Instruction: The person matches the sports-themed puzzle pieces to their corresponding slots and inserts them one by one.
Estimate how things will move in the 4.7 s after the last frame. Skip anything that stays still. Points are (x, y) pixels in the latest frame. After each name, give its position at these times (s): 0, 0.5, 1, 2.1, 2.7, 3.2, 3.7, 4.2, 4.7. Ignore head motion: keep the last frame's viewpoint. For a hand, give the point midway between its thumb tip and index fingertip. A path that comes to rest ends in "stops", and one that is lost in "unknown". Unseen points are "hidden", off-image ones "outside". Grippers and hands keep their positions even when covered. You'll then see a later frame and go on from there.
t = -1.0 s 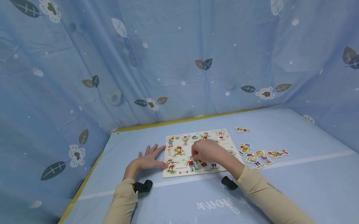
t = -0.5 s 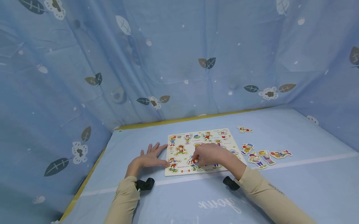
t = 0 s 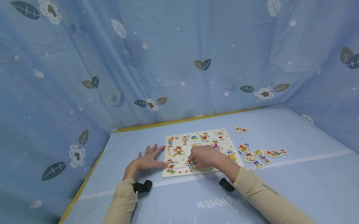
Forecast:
right hand: (196, 167) (192, 167) (193, 167) (191, 162) (208, 139) (238, 121) (239, 126) (240, 130) (241, 133)

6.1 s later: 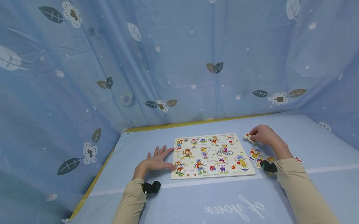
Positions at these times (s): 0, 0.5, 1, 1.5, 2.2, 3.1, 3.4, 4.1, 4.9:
small red and white athlete puzzle piece: (250, 138) (243, 137) (237, 141) (236, 143) (234, 142) stops
right hand: (249, 138) (242, 137) (236, 141) (236, 147) (233, 144) (232, 143) (232, 142) (233, 142) (241, 141)

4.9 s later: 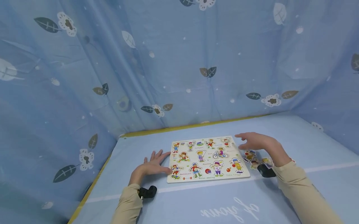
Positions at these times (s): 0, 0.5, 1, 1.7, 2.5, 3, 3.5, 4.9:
blue-capped basketball player puzzle piece: (250, 156) (250, 156) (250, 156) (249, 157) (249, 157) (249, 155) (248, 149) (237, 166)
right hand: (235, 143) (246, 143) (250, 151) (249, 155) (250, 154) (250, 155) (248, 150) (234, 163)

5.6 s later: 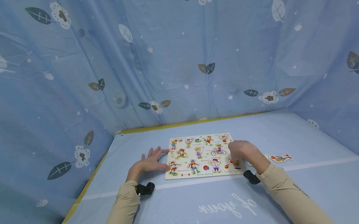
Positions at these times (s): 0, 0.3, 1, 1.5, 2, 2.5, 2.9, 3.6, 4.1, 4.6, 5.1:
white and purple athlete puzzle piece: (255, 163) (255, 163) (255, 163) (255, 163) (255, 163) (256, 164) (256, 163) (251, 157) (247, 151) (242, 147) (231, 147)
right hand: (233, 159) (233, 159) (231, 159) (245, 158) (253, 163) (253, 163) (253, 160) (248, 156) (243, 151) (237, 147) (226, 149)

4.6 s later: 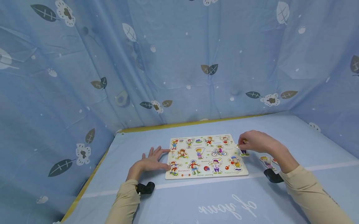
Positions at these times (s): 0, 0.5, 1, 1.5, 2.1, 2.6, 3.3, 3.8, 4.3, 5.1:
white and purple athlete puzzle piece: (243, 149) (232, 149) (217, 157) (216, 165) stops
right hand: (238, 149) (227, 150) (214, 156) (213, 164) (214, 170) (214, 170) (215, 166) (216, 167) (216, 167) (236, 156)

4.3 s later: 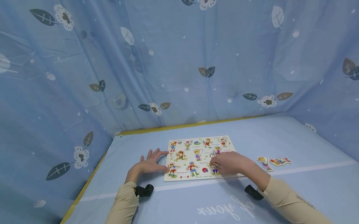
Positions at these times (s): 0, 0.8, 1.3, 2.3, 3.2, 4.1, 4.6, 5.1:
blond golfer puzzle piece: (265, 164) (265, 164) (265, 164) (264, 163) (264, 159) (257, 148) (254, 144) (251, 141)
right hand: (215, 168) (234, 157) (257, 146) (264, 164) (263, 159) (255, 150) (251, 146) (248, 143)

